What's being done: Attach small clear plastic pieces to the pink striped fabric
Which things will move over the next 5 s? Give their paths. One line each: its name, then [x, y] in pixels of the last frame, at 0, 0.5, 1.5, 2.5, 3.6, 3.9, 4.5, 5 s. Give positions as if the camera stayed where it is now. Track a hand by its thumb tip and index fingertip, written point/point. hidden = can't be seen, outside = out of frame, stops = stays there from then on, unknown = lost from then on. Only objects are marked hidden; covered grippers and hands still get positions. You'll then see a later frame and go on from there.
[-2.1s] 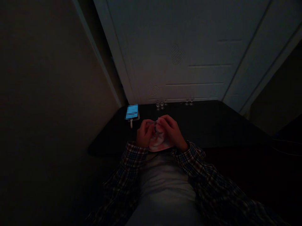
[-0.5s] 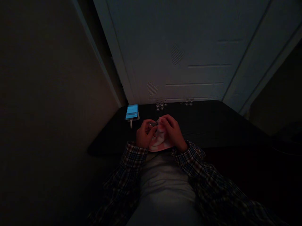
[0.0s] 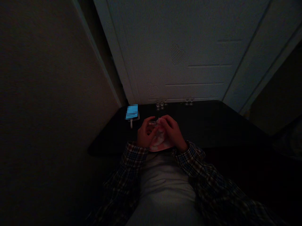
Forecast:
left hand: [158, 128]/[155, 119] [157, 127]/[155, 125] [158, 127]/[155, 122] [160, 129]/[157, 123] [158, 129]/[159, 126] [156, 127]/[158, 126] [154, 126]/[152, 119] [152, 124]/[153, 121]

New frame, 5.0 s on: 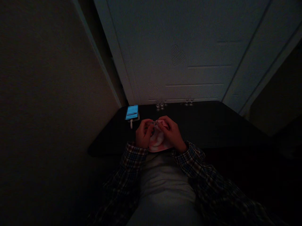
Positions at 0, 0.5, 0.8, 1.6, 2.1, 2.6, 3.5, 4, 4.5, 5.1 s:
right hand: [159, 124]/[157, 122] [159, 124]/[158, 123] [158, 125]/[156, 123] [159, 125]/[157, 123] [160, 124]/[157, 121] [159, 125]/[157, 122] [165, 119]/[159, 118] [166, 119]/[158, 117] [170, 124]/[163, 120] [160, 123]/[158, 122]

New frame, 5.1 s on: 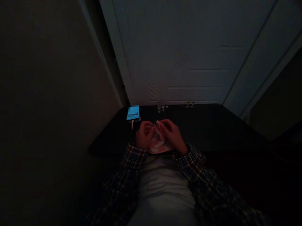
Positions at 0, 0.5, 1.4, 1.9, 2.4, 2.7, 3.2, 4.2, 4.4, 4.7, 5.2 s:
right hand: [161, 125]/[159, 124] [161, 125]/[156, 125] [169, 124]/[164, 122] [168, 128]/[161, 123] [166, 128]/[161, 122] [163, 128]/[160, 122] [162, 124]/[159, 124] [165, 123]/[161, 129] stops

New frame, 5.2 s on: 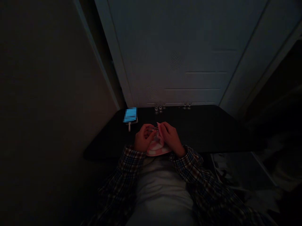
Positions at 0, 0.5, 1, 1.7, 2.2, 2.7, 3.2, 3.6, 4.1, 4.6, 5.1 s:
left hand: [156, 132]/[154, 127] [155, 132]/[154, 125] [153, 131]/[151, 128] [153, 131]/[151, 128] [152, 130]/[149, 128] [150, 129]/[148, 128] [152, 130]/[149, 128] [153, 131]/[149, 129] [153, 130]/[149, 129] [152, 130]/[148, 129] [150, 129]/[147, 128]
right hand: [163, 125]/[159, 130] [162, 125]/[158, 128] [160, 126]/[156, 125] [159, 127]/[155, 127] [159, 127]/[156, 126] [158, 129]/[155, 125] [159, 127]/[157, 127] [160, 127]/[157, 128] [160, 127]/[159, 130] [159, 127]/[161, 132] [163, 125]/[161, 126]

